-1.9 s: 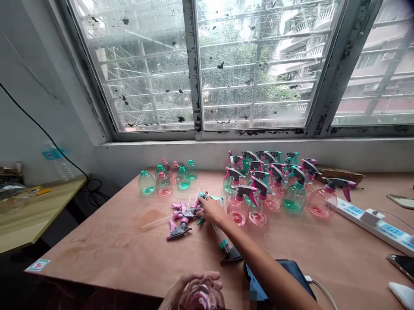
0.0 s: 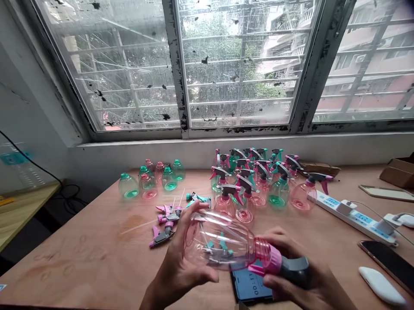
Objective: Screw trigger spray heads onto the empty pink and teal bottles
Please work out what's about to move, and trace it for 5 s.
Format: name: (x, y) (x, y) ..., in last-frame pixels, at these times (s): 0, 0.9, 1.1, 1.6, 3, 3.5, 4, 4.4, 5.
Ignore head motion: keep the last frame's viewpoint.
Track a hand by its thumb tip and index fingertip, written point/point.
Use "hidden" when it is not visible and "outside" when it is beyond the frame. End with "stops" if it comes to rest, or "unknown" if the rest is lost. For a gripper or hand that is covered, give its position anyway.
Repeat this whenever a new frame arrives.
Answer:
clear pink bottle: (221, 242) (230, 239) (229, 239) (229, 239) (224, 234) (231, 239) (228, 240) (228, 250) (233, 242)
pink and grey trigger spray head: (287, 267) (287, 257) (293, 260) (297, 266) (288, 260) (305, 268) (298, 270) (307, 280) (313, 273)
left hand: (210, 280)/(198, 204) (211, 246)/(204, 207) (212, 248)/(204, 207) (217, 252)/(201, 205) (221, 261)/(201, 206) (225, 268)/(207, 221) (211, 261)/(200, 223) (222, 271)/(204, 224) (222, 273)/(202, 223)
right hand: (264, 273)/(257, 243) (262, 260)/(263, 248) (264, 265)/(264, 249) (269, 263)/(269, 247) (258, 263)/(263, 251) (277, 267)/(278, 258) (264, 269)/(268, 255) (269, 278)/(276, 261) (272, 267)/(278, 251)

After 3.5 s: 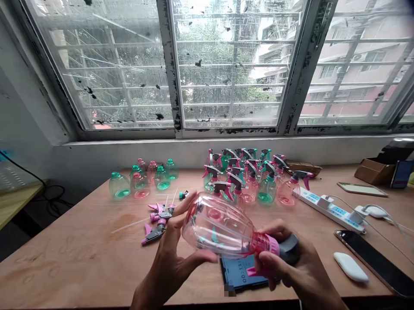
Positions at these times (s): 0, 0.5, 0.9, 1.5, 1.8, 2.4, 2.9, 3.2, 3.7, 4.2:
clear pink bottle: (219, 226) (215, 224) (215, 229) (219, 224) (223, 224) (223, 222) (221, 221) (219, 223) (221, 216) (220, 217)
pink and grey trigger spray head: (282, 249) (276, 251) (282, 258) (288, 252) (289, 247) (292, 248) (283, 244) (282, 245) (278, 237) (276, 239)
left hand: (214, 255)/(198, 213) (201, 248)/(191, 215) (210, 257)/(195, 216) (210, 258)/(192, 215) (211, 254)/(194, 211) (204, 247)/(195, 214) (208, 243)/(193, 207) (206, 241)/(195, 207) (204, 233)/(196, 204) (205, 237)/(194, 204)
right hand: (258, 249)/(261, 244) (247, 251)/(253, 242) (251, 258)/(258, 246) (254, 250)/(261, 237) (259, 244)/(262, 233) (258, 251)/(264, 238) (254, 245)/(256, 233) (254, 248)/(256, 238) (254, 238)/(254, 233) (254, 245)/(254, 234)

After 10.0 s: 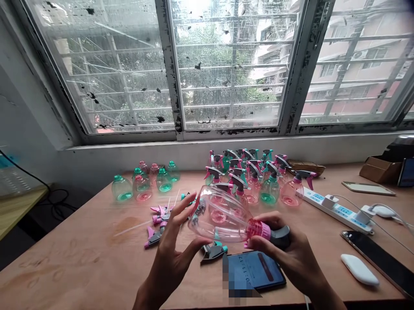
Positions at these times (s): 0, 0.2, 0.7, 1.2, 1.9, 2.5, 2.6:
clear pink bottle: (220, 215) (220, 217) (218, 221) (219, 224) (219, 219) (218, 217) (217, 216)
left hand: (205, 235)/(197, 206) (214, 243)/(198, 204) (210, 249)/(197, 206) (207, 251)/(194, 215) (204, 236)/(197, 208) (206, 237)/(196, 206) (213, 246)/(196, 204)

